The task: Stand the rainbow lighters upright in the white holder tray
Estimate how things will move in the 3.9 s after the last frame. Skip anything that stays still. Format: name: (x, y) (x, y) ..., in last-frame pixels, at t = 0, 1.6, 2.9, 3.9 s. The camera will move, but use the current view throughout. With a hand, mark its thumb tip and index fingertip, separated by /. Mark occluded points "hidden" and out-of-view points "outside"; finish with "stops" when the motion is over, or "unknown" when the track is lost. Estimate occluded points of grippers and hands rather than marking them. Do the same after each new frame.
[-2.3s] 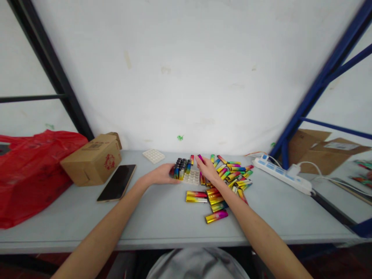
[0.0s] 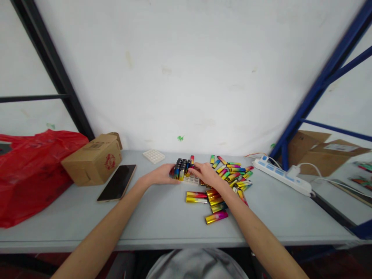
red and gold lighter: (192, 159) hidden (202, 163) (197, 162)

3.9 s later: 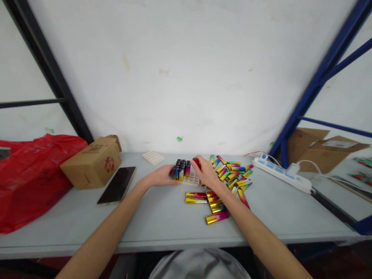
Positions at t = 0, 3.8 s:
red and gold lighter: (196, 163) (187, 169)

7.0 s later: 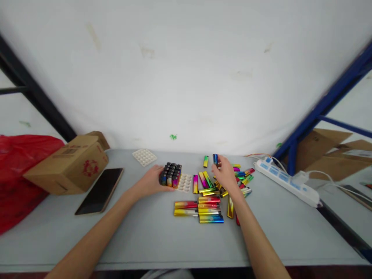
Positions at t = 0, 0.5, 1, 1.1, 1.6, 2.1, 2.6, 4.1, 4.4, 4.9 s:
blue and gold lighter: (216, 160) (208, 168) (205, 172) (205, 170) (195, 166) (187, 169) (187, 168) (185, 166) stops
green and gold lighter: (206, 161) (206, 161) (206, 161) (206, 161) (206, 161) (206, 161) (206, 161) hidden (198, 171) (199, 172)
right hand: (213, 165)/(211, 159) (199, 166)/(203, 178) (197, 168)/(204, 180) (198, 168)/(203, 179) (193, 169)/(194, 177) (185, 171)/(189, 174) (186, 171)/(189, 171) unknown

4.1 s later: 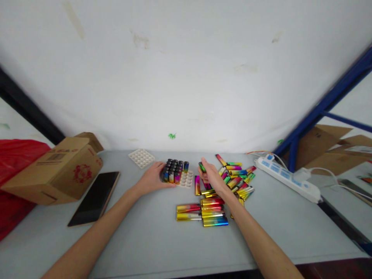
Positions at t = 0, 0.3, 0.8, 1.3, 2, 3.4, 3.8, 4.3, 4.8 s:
green and gold lighter: hidden (199, 172) (200, 173) (195, 172) (186, 170) stops
magenta and gold lighter: (198, 185) (198, 185) (198, 185) (198, 185) hidden (202, 174) (201, 177) (200, 179) (198, 176)

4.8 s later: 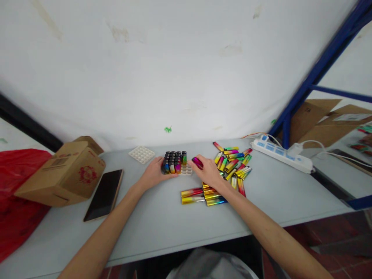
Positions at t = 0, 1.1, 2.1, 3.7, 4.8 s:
magenta and gold lighter: (197, 163) (187, 161) (189, 172) (193, 160) (184, 160)
right hand: (189, 163)/(192, 165) (190, 162)/(190, 163) (186, 174)/(188, 165) (188, 162)/(191, 161) (198, 157)/(200, 156)

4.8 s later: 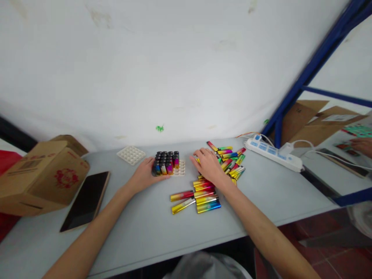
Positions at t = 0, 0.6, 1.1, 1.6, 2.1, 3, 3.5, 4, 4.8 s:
red and gold lighter: (212, 146) (204, 153) (200, 155) (201, 162) (201, 169) (191, 164) (195, 164) (193, 165) (180, 166)
right hand: (191, 157)/(194, 157) (206, 154)/(208, 152) (202, 154)/(198, 155) (202, 163)/(196, 160) (197, 174)/(195, 172) (187, 154)/(189, 168) (191, 155)/(197, 169) (190, 154)/(190, 171) (182, 162)/(183, 166)

